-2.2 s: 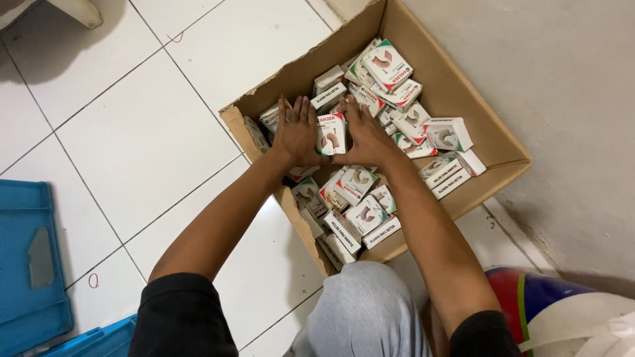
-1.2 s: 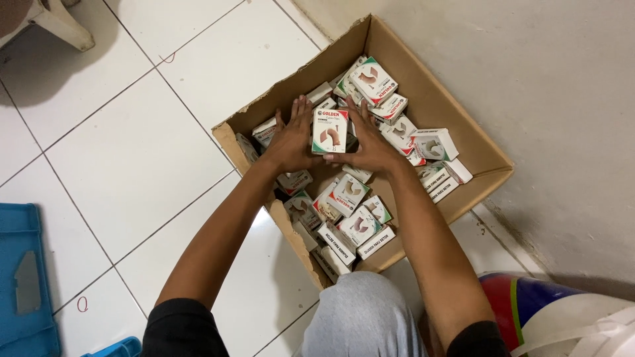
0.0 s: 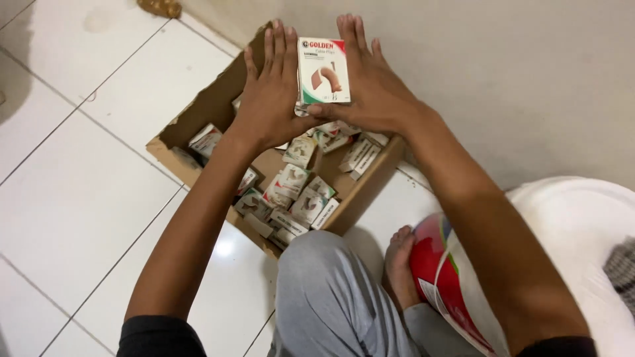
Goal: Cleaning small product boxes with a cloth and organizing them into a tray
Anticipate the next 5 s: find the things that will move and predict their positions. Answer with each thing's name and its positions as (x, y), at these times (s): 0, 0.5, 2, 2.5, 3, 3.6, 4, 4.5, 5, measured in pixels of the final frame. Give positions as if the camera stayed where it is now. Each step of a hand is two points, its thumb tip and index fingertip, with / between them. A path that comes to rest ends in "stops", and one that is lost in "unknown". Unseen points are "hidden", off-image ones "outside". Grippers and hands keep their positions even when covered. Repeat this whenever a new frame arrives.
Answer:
small white Golden cable clips box: (323, 71) outside (626, 309) (630, 322) (628, 325) (623, 325) (609, 315) (622, 322) (630, 323)
gray checkered cloth: (622, 271) hidden outside outside outside outside outside outside outside
left hand: (336, 113)/(290, 31) (611, 308)/outside (597, 355)/outside outside outside outside outside/(631, 264) outside outside
right hand: (308, 114)/(344, 20) (595, 313)/outside outside outside outside outside outside/(634, 317) outside outside

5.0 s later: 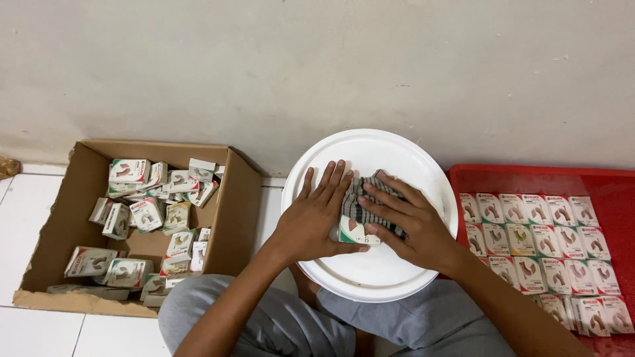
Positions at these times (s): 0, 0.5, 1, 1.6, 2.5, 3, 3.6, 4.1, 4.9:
gray checkered cloth: (374, 202) (367, 196) (369, 199) (377, 209) (416, 177) stops
left hand: (366, 251)/(352, 175) (368, 255)/(347, 175) (366, 254)/(348, 178) (361, 252)/(352, 183) (350, 264)/(342, 170) (348, 254)/(344, 178) (346, 259)/(357, 184) (351, 226)/(335, 208) (357, 256)/(340, 192)
right hand: (370, 224)/(357, 202) (369, 219)/(359, 190) (370, 218)/(364, 183) (367, 232)/(354, 209) (379, 247)/(373, 184) (378, 252)/(369, 183) (383, 248)/(378, 199) (398, 224)/(378, 210) (363, 257)/(374, 199)

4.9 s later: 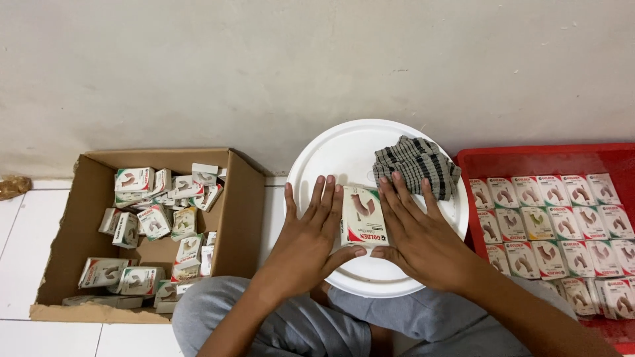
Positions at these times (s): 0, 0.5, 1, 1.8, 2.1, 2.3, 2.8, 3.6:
gray checkered cloth: (416, 167) (416, 167) (376, 206) (371, 202) (367, 202) (360, 218) (369, 204) (365, 217)
left hand: (364, 252)/(341, 187) (364, 262)/(343, 170) stops
right hand: (370, 252)/(378, 191) (400, 230)/(384, 187) (376, 234)/(357, 210) (370, 230)/(349, 201) (371, 224)/(360, 189) (366, 246)/(344, 234) (366, 229)/(350, 206) (366, 245)/(347, 220)

